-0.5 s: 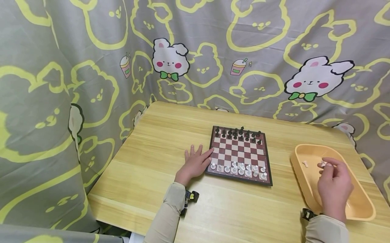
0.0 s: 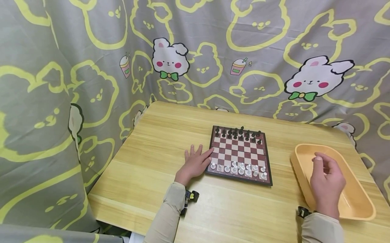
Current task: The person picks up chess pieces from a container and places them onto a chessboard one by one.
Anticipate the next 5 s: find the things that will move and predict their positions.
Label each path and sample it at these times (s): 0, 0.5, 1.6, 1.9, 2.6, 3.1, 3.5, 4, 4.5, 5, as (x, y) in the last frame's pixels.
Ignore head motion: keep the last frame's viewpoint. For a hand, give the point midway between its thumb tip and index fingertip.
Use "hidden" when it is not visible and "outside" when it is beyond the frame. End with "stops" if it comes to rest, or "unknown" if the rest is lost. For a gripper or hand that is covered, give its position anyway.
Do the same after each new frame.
white chess pawn: (314, 159) (300, 156) (246, 159) (238, 160) (232, 159) (229, 160) (230, 160) (229, 160) stops
right hand: (321, 156) (304, 154) (248, 159) (239, 163) (228, 169) (226, 169) (227, 168) (224, 168) stops

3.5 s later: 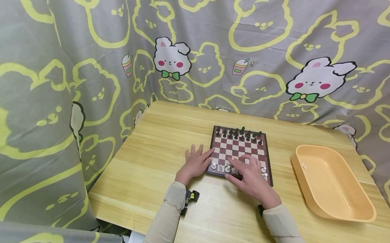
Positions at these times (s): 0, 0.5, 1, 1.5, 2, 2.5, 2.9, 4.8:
right hand: (228, 168) (225, 168) (224, 168) (224, 167) (224, 168) (224, 170) (230, 163) (308, 180)

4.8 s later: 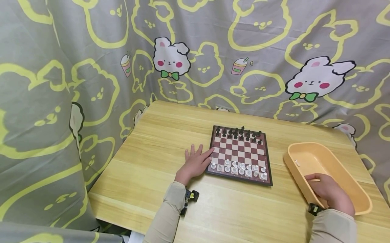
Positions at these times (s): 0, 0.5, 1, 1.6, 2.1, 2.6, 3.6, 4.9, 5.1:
white chess pawn: hidden (325, 166) (311, 151) (263, 143) (233, 145) (221, 155) (219, 161) stops
right hand: (307, 180) (328, 164) (315, 150) (267, 144) (235, 146) (223, 156) (219, 161) (301, 168) (298, 168)

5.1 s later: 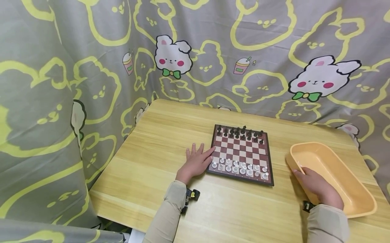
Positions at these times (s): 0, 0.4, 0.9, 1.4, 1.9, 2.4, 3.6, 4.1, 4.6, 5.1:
white chess pawn: hidden hidden hidden hidden hidden (303, 167) (297, 167) (302, 168) (298, 160) (259, 154)
right hand: (300, 168) (300, 167) (293, 166) (298, 179) (307, 172) (305, 166) (298, 173) (305, 169) (301, 160) (261, 153)

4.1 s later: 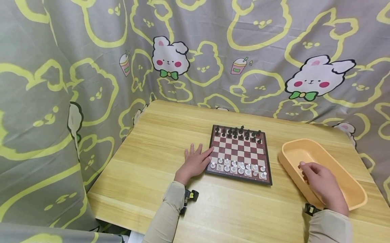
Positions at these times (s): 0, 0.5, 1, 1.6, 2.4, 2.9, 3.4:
white chess pawn: (300, 167) (295, 159) (257, 154) (227, 152) (214, 158) stops
right hand: (303, 168) (299, 159) (259, 152) (228, 151) (214, 158) stops

